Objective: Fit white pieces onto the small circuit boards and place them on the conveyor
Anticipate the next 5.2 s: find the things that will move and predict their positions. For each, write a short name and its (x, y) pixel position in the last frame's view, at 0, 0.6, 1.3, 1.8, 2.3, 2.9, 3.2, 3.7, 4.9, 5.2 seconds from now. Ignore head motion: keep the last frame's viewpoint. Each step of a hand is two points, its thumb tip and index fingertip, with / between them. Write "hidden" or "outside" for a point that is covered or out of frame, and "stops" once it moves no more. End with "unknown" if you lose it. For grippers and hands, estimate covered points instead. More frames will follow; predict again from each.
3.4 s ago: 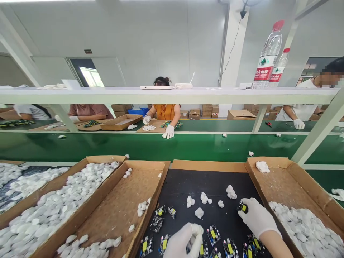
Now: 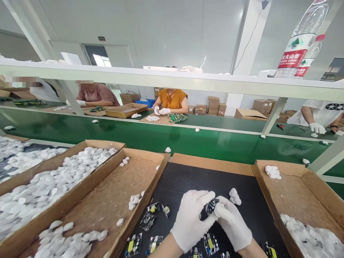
small circuit board with yellow transformer: (211, 207) (208, 209) (213, 215) (215, 216) (212, 213) (214, 215) (213, 213) (215, 217) (214, 220) (210, 215)
small soft white piece: (218, 209) (214, 209) (218, 218) (219, 220) (218, 215) (219, 215) (219, 213) (218, 218) (216, 223) (213, 216)
left hand: (214, 213)/(214, 194) (210, 214)/(214, 190) (211, 221)/(221, 198) (212, 221)/(222, 200) (212, 218)/(219, 199) (214, 220)/(221, 204) (216, 219)/(221, 203) (222, 226)/(223, 205) (227, 241)/(221, 212) (221, 230)/(216, 203)
right hand: (216, 207)/(217, 210) (212, 210)/(214, 214) (213, 211)/(210, 216) (214, 213)/(210, 214) (218, 207)/(212, 212) (212, 215)/(212, 223) (212, 214)/(210, 215) (216, 210)/(217, 223) (214, 215)/(214, 230) (214, 214)/(212, 228)

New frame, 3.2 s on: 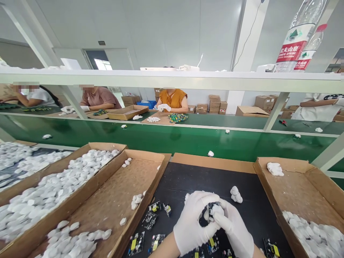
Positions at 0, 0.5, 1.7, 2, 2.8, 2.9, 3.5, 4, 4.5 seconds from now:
small circuit board with yellow transformer: (213, 211) (214, 216) (214, 218) (209, 214) (212, 217) (212, 217) (211, 216) (209, 213) (210, 213)
small soft white piece: (218, 211) (217, 216) (215, 221) (211, 214) (212, 221) (212, 222) (213, 216) (211, 213) (212, 213)
left hand: (215, 217)/(221, 201) (222, 224)/(222, 203) (226, 238)/(221, 210) (220, 228)/(216, 201) (226, 238)/(219, 207) (226, 240)/(219, 204) (223, 226)/(219, 203) (213, 216)/(217, 196) (214, 217)/(218, 198)
right hand: (211, 212)/(210, 213) (215, 209)/(216, 221) (212, 213)/(214, 228) (213, 213)/(212, 226) (216, 225)/(210, 226) (214, 225)/(208, 226) (214, 203)/(207, 223) (210, 208)/(211, 220) (211, 205)/(211, 218)

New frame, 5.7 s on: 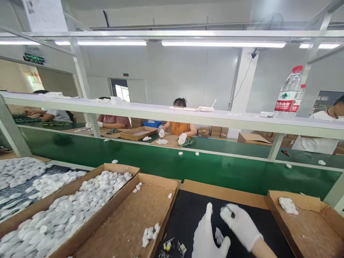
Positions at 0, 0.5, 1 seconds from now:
small circuit board with yellow transformer: (226, 211) (229, 180) hidden
right hand: (222, 211)/(225, 218) (228, 180)/(232, 181) unknown

